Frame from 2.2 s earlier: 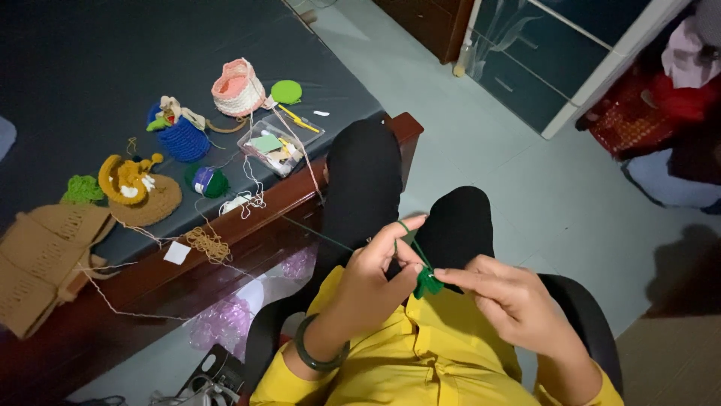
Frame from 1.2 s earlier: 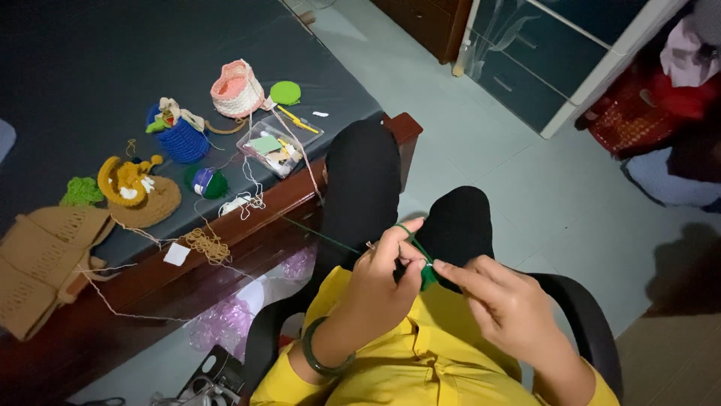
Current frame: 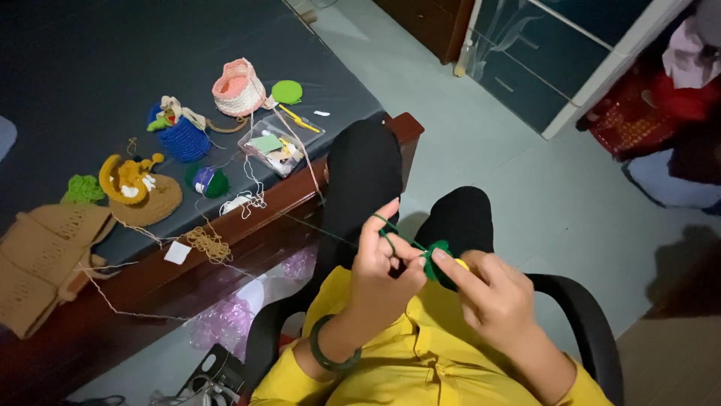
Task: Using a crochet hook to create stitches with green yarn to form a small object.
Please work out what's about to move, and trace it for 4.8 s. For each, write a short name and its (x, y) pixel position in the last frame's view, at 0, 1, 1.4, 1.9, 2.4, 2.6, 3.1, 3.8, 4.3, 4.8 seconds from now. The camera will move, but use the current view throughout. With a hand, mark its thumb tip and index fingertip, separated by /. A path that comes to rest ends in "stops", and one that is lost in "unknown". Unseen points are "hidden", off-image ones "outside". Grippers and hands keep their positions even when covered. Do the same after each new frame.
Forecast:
dark green crochet piece: (434, 261) (427, 266) (437, 261) (431, 267) (420, 269) (418, 269) (422, 266) (429, 261) (417, 264) (412, 264)
yellow-handled crochet hook: (460, 264) (456, 272) (452, 261) (459, 263) (452, 266) (451, 268) (455, 274) (455, 264) (447, 262) (442, 264)
left hand: (421, 261)/(397, 205) (422, 260)/(441, 225) (432, 254)/(413, 207) (426, 259)/(413, 208) (420, 265)/(415, 214) (417, 268)/(417, 219) (426, 263)/(425, 219) (430, 257)/(417, 212) (423, 261)/(412, 211) (419, 263)/(414, 217)
right hand: (480, 269)/(440, 255) (461, 278)/(441, 258) (453, 269)/(458, 244) (462, 274)/(470, 255) (468, 276)/(457, 269) (471, 276)/(458, 270) (459, 278)/(437, 255) (455, 274)/(459, 252) (461, 274)/(451, 264) (465, 274)/(447, 264)

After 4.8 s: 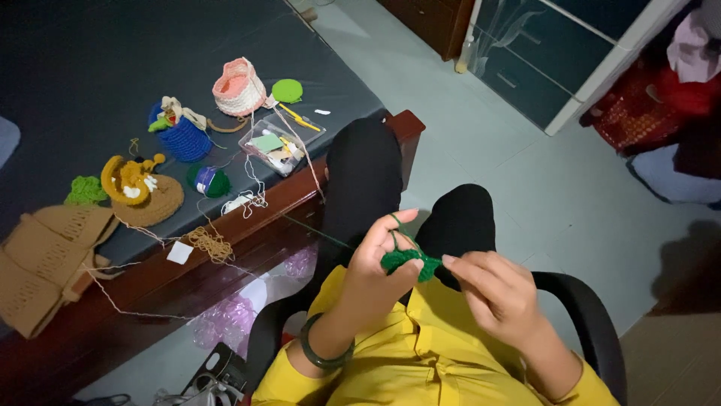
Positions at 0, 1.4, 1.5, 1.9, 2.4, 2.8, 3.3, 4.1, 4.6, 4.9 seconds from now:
yellow-handled crochet hook: (443, 262) (454, 259) (454, 258) (445, 257) (444, 268) (453, 271) (451, 268) (446, 261) (453, 276) (455, 272)
left hand: (419, 261)/(414, 214) (429, 254)/(418, 210) (426, 253)/(418, 208) (419, 256)/(417, 213) (414, 263)/(424, 224) (424, 259)/(433, 225) (437, 262)/(437, 219) (416, 261)/(432, 229) (423, 265)/(442, 235) (429, 259)/(441, 231)
right hand: (466, 271)/(448, 262) (455, 269)/(458, 246) (452, 267)/(455, 249) (463, 271)/(451, 261) (460, 278)/(448, 267) (460, 274)/(437, 255) (454, 273)/(447, 259) (469, 273)/(453, 266) (459, 277)/(442, 256) (460, 274)/(439, 257)

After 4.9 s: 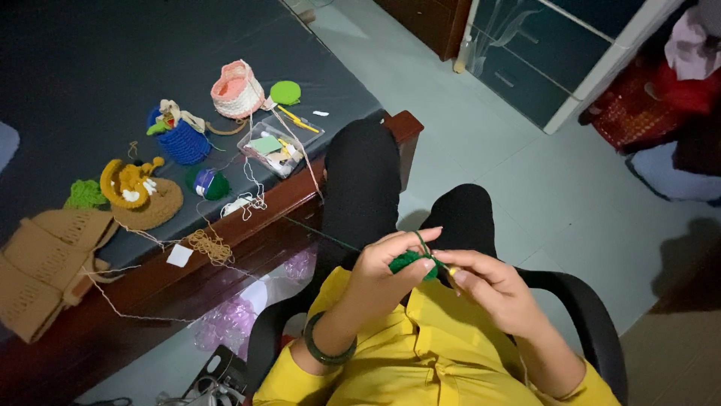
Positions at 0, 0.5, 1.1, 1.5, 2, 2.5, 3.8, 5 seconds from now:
dark green crochet piece: (412, 263) (419, 263) (404, 262) (403, 265) (417, 269) (402, 266) (440, 272) (400, 273)
yellow-handled crochet hook: (453, 271) (448, 264) (442, 259) (441, 263) (441, 259) (439, 265) (451, 270) (442, 277)
left hand: (427, 258)/(439, 230) (434, 260)/(443, 253) (415, 263)/(408, 276) (412, 262)/(408, 276) (416, 266)/(430, 234) (405, 268)/(401, 279) (428, 263)/(455, 240) (409, 285)/(431, 271)
right hand: (458, 273)/(437, 256) (453, 268)/(445, 251) (460, 271)/(448, 264) (467, 275)/(449, 268) (461, 273)/(448, 263) (463, 273)/(448, 269) (456, 270)/(445, 265) (473, 286)/(449, 278)

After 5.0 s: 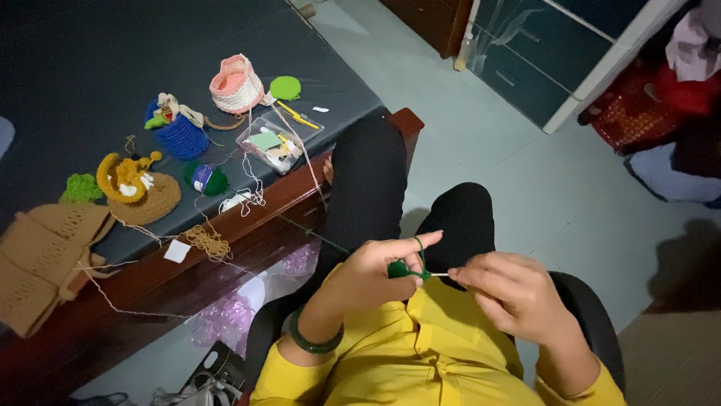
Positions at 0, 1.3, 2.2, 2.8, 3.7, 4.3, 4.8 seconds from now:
dark green crochet piece: (403, 270) (428, 257) (424, 256) (415, 255) (409, 263) (410, 266) (415, 262)
yellow-handled crochet hook: (445, 274) (466, 257) (450, 257) (451, 258) (436, 259) (436, 257) (449, 266)
left hand: (412, 281)/(434, 268) (423, 274)/(439, 228) (437, 258)/(442, 222) (433, 257)/(440, 214) (426, 263)/(425, 268) (425, 268)/(421, 270) (427, 261)/(411, 199)
right hand: (476, 283)/(452, 275) (477, 259)/(456, 242) (459, 259)/(442, 239) (458, 261)/(440, 242) (479, 272)/(442, 260) (467, 271)/(440, 255) (454, 267)/(434, 250)

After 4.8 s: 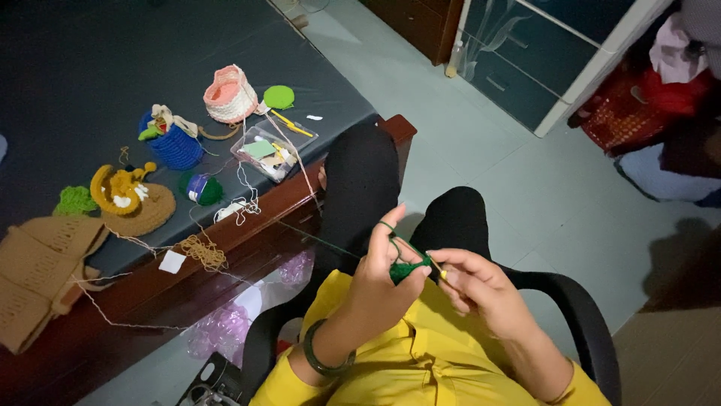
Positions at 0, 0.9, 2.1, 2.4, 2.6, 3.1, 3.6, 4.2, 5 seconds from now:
dark green crochet piece: (409, 270) (427, 244) (442, 254) (442, 254) (442, 254) (423, 250) (369, 231) (197, 254) (214, 262)
yellow-handled crochet hook: (443, 273) (459, 251) (466, 258) (467, 259) (465, 259) (441, 261) (395, 242) (228, 235) (243, 247)
left hand: (421, 269)/(403, 207) (420, 252)/(410, 202) (431, 271)/(429, 225) (423, 261)/(424, 218) (421, 262)/(424, 219) (429, 256)/(424, 216) (383, 228)/(381, 233) (162, 243)/(174, 244) (185, 245)/(191, 246)
right hand: (448, 274)/(428, 257) (465, 255)/(454, 227) (442, 267)/(450, 252) (443, 275)/(452, 251) (441, 276)/(448, 252) (423, 271)/(424, 242) (378, 259)/(378, 214) (416, 225)/(406, 217) (389, 280)/(391, 269)

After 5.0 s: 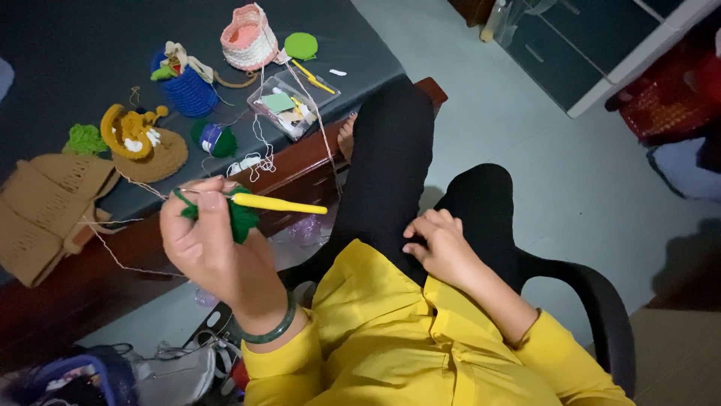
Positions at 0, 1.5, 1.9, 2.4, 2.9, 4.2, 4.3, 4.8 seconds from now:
dark green crochet piece: (239, 217) (377, 214) (297, 205) (288, 202) (384, 208) (425, 212) (422, 211) (427, 215)
yellow-handled crochet hook: (270, 203) (388, 239) (319, 224) (316, 219) (404, 223) (441, 244) (436, 244) (435, 250)
left hand: (209, 195)/(215, 196) (397, 200)/(394, 212) (288, 177)/(294, 180) (281, 172)/(288, 179) (401, 184)/(407, 186) (449, 212)/(446, 184) (444, 208)/(442, 181) (449, 219)/(440, 208)
right hand: (407, 250)/(409, 239) (409, 221)/(407, 218) (431, 233)/(427, 240) (499, 206)/(497, 205) (564, 197)/(578, 202) (445, 239)/(434, 251) (452, 242)/(441, 249) (464, 226)/(459, 211)

